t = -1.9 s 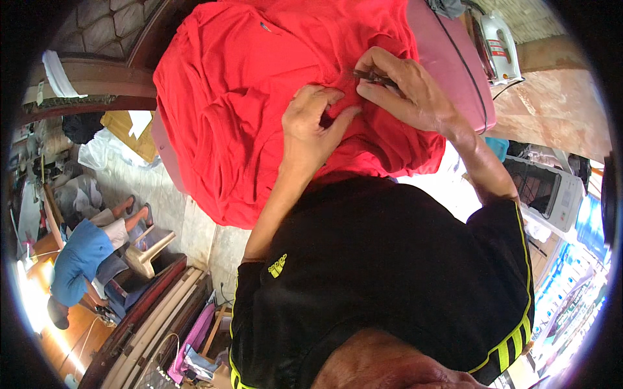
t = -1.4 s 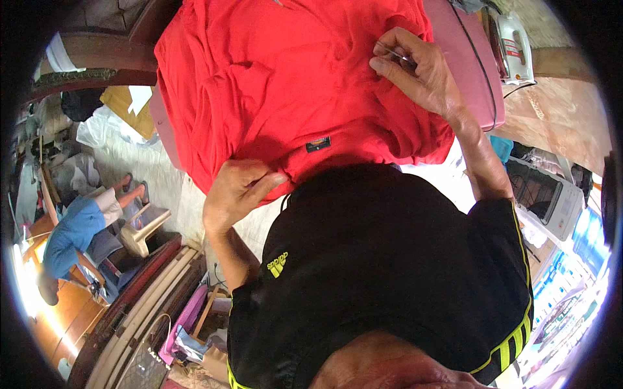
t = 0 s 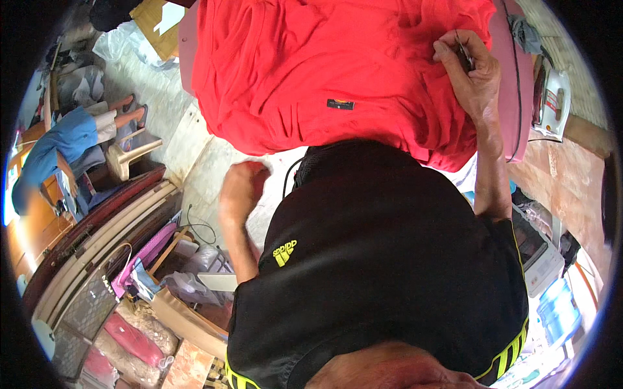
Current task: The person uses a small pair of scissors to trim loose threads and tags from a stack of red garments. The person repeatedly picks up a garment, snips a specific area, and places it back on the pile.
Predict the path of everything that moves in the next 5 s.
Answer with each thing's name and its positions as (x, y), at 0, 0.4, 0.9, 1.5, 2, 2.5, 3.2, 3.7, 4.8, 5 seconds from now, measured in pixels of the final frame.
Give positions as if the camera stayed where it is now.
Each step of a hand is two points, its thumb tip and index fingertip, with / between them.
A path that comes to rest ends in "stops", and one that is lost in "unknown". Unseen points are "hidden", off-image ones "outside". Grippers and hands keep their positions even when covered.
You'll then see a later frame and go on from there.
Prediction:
small metal thread snips: (464, 54) (456, 51) (457, 59) (459, 64) (438, 39) (428, 42) (416, 43) (436, 43) (417, 64) (453, 62)
red shirt: (350, 34) (350, 34) (350, 34) (392, 2) (374, 7) outside outside (376, 2) stops
left hand: (270, 173)/(267, 173) (307, 152)/(306, 146) (324, 159)/(324, 153) (419, 52)/(399, 9) (380, 55)/(378, 51) (387, 46)/(387, 40) (385, 57)/(383, 52) (397, 58)/(394, 53) (335, 93)/(335, 89) (285, 170)/(288, 164)
right hand: (439, 47)/(440, 41) (432, 44)/(433, 37) (429, 52)/(435, 42) (450, 67)/(462, 53) (426, 43)/(434, 34) (427, 53)/(432, 39) (425, 53)/(426, 41) (436, 53)/(436, 40) (428, 74)/(425, 61) (439, 69)/(440, 49)

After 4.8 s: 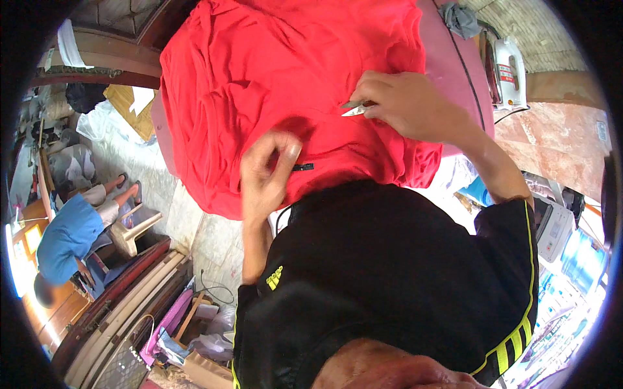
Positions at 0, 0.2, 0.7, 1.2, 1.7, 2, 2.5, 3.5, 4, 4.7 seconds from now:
small metal thread snips: (357, 108) (389, 94) (370, 74) (388, 61) (396, 84) (397, 77) (367, 69) (388, 50) (372, 30) (358, 36)
red shirt: (307, 63) (307, 63) (315, 46) (325, 35) (322, 44) (328, 42) (320, 42) (324, 30) (318, 28) (317, 27)
left hand: (294, 157)/(293, 154) (271, 231)/(272, 225) (343, 100)/(342, 81) (330, 67)/(330, 59) (340, 82)/(344, 70) (349, 81)/(356, 69) (336, 68)/(334, 67) (346, 68)/(348, 57) (350, 64)/(350, 55) (344, 50)/(347, 45)
right hand: (370, 113)/(364, 102) (378, 105)/(373, 87) (369, 81)/(364, 66) (388, 65)/(388, 59) (396, 83)/(383, 73) (392, 80)/(383, 60) (377, 78)/(376, 65) (378, 63)/(372, 52) (368, 35)/(364, 36) (365, 44)/(353, 33)

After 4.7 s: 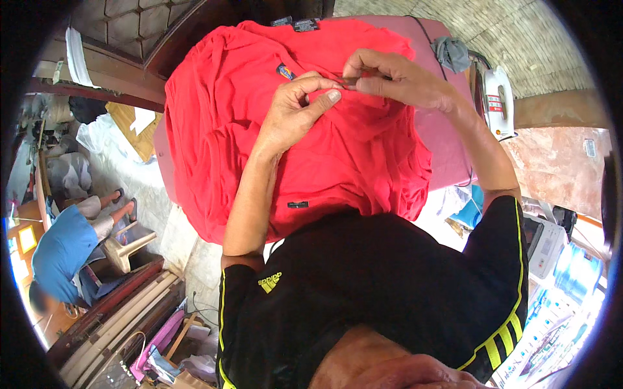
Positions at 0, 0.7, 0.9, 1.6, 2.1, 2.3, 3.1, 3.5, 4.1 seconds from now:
small metal thread snips: (352, 83) (362, 85) (361, 86) (370, 70) (351, 83) (354, 79) (363, 72) (349, 74) (357, 69)
left hand: (339, 96)/(341, 90) (329, 79)/(337, 82) (333, 86)/(339, 82) (333, 90)/(340, 87) (337, 94)/(344, 87) (336, 93)/(342, 84) (321, 105)/(319, 71) (326, 102)/(327, 81) (324, 94)/(326, 87)
right hand: (358, 92)/(348, 79) (340, 93)/(349, 70) (346, 88)/(349, 75) (370, 72)/(365, 71) (356, 88)/(358, 82) (358, 85)/(360, 79) (350, 87)/(335, 66) (338, 96)/(332, 77) (346, 72)/(349, 67)

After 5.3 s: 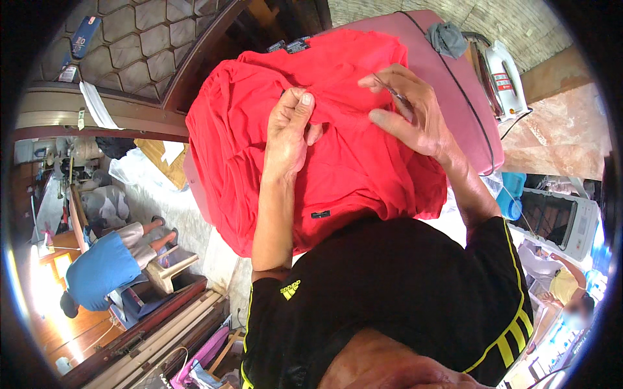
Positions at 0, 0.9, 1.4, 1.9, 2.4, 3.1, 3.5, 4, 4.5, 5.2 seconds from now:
small metal thread snips: (395, 94) (379, 73) (393, 106) (374, 71) (377, 77) (420, 125) (430, 128) (431, 124) (488, 76) (291, 162)
red shirt: (326, 89) (328, 89) (330, 88) (332, 80) (332, 83) (333, 92) (330, 102) (308, 97) (287, 105) (259, 162)
left hand: (307, 93)/(315, 99) (339, 110)/(339, 108) (334, 106)/(334, 104) (357, 103)/(336, 86) (332, 102)/(335, 97) (332, 131)/(326, 117) (359, 157)/(353, 144) (245, 98)/(247, 81) (178, 109)/(179, 97) (241, 222)/(230, 217)
right hand: (368, 117)/(366, 89) (356, 83)/(357, 93) (374, 118)/(367, 102) (359, 83)/(367, 85) (361, 95)/(363, 94) (406, 127)/(390, 120) (413, 140)/(401, 126) (410, 132)/(407, 121) (461, 86)/(459, 72) (277, 169)/(286, 172)

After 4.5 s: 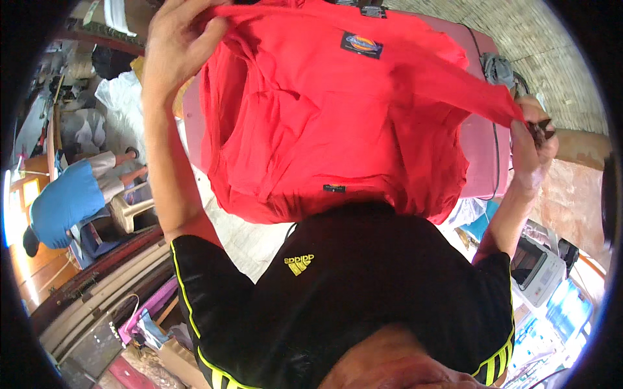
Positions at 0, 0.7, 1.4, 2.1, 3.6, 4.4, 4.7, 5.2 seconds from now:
small metal thread snips: (538, 130) (339, 124) (286, 100) (337, 91) (359, 140) (365, 135) (369, 119) (370, 113)
red shirt: (355, 63) (299, 111) (343, 129) (352, 128) (350, 103) (349, 104) (348, 96) (349, 89)
left hand: (222, 18)/(231, 5) (243, 171)/(232, 163) (303, 164)/(300, 153) (341, 172)/(334, 159) (337, 138)/(337, 137) (283, 215)/(276, 221) (317, 140)/(321, 129) (306, 148)/(300, 146)
right hand: (511, 125)/(518, 115) (321, 125)/(325, 132) (280, 112)/(282, 115) (331, 100)/(325, 105) (362, 147)/(353, 131) (366, 145)/(363, 130) (365, 130)/(365, 124) (368, 120)/(361, 112)

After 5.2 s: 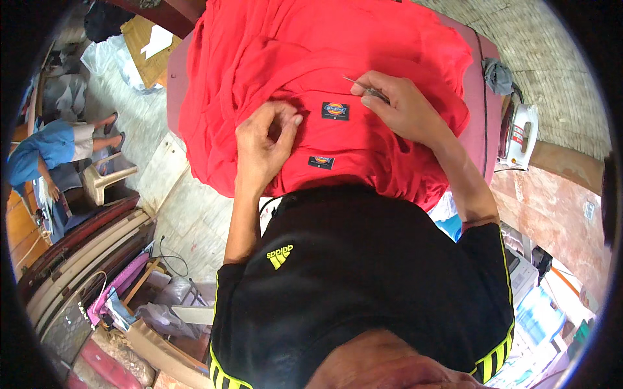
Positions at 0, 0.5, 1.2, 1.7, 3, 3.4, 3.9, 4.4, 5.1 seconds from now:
small metal thread snips: (368, 90) (327, 75) (293, 40) (318, 15) (327, 10) (326, 16) (292, 48) (267, 57) (302, 22)
red shirt: (349, 63) (311, 59) (299, 52) (298, 48) (302, 44) (304, 49) (302, 50) (294, 50) (291, 50)
left hand: (295, 119)/(289, 116) (256, 119)/(230, 116) (262, 61)/(250, 40) (229, 43)/(217, 27) (238, 52)/(244, 41) (292, 61)/(268, 60) (249, 61)/(249, 66) (204, 75)/(207, 79) (232, 58)/(223, 44)
right hand: (364, 97)/(358, 88) (318, 88)/(323, 74) (264, 73)/(268, 69) (289, 43)/(283, 20) (292, 33)/(276, 19) (291, 37)/(278, 23) (282, 60)/(279, 33) (275, 67)/(272, 50) (277, 46)/(279, 15)

